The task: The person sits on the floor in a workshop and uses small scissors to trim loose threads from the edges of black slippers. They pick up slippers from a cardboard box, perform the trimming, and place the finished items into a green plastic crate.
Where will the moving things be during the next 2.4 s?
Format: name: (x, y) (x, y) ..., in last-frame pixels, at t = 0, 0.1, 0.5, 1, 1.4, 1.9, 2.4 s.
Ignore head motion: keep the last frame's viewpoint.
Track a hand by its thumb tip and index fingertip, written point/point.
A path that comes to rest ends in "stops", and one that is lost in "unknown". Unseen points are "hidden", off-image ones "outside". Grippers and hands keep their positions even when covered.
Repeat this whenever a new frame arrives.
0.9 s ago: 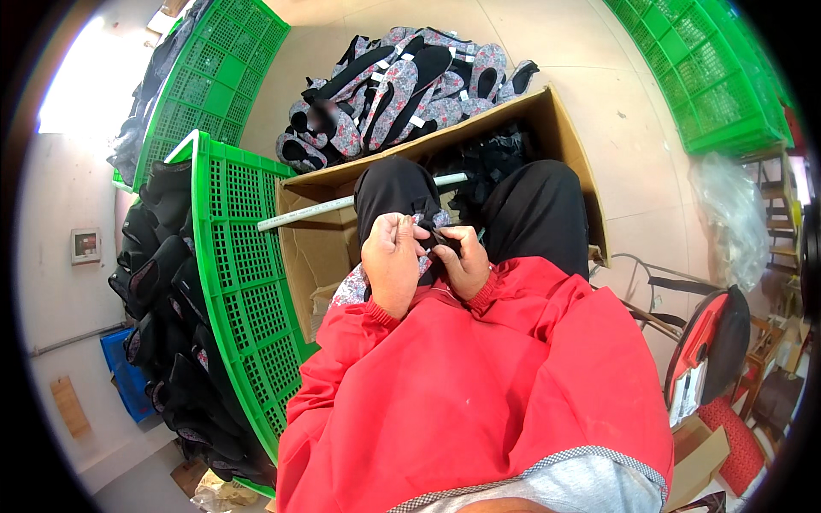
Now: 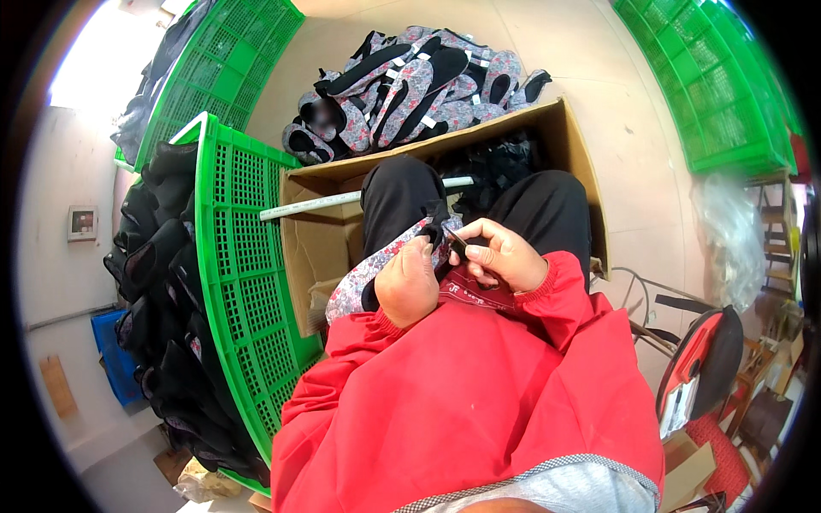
floral and black slipper: (372, 268) (373, 267) (373, 268) (373, 269) (373, 270) (379, 263) (442, 243)
small black scissors: (459, 244) (464, 242) (460, 248) (463, 246) (462, 245) (460, 246) (475, 213)
left hand: (428, 246)/(423, 239) (430, 246)/(425, 239) (434, 252)/(429, 243) (436, 251)/(431, 245) (438, 254)/(432, 247) (433, 258)/(431, 256) (442, 263)/(430, 257)
right hand: (470, 244)/(459, 236) (470, 240)/(462, 235) (463, 241)/(467, 243) (464, 240)/(471, 241) (464, 240)/(469, 241) (466, 246)/(460, 244) (464, 223)/(454, 202)

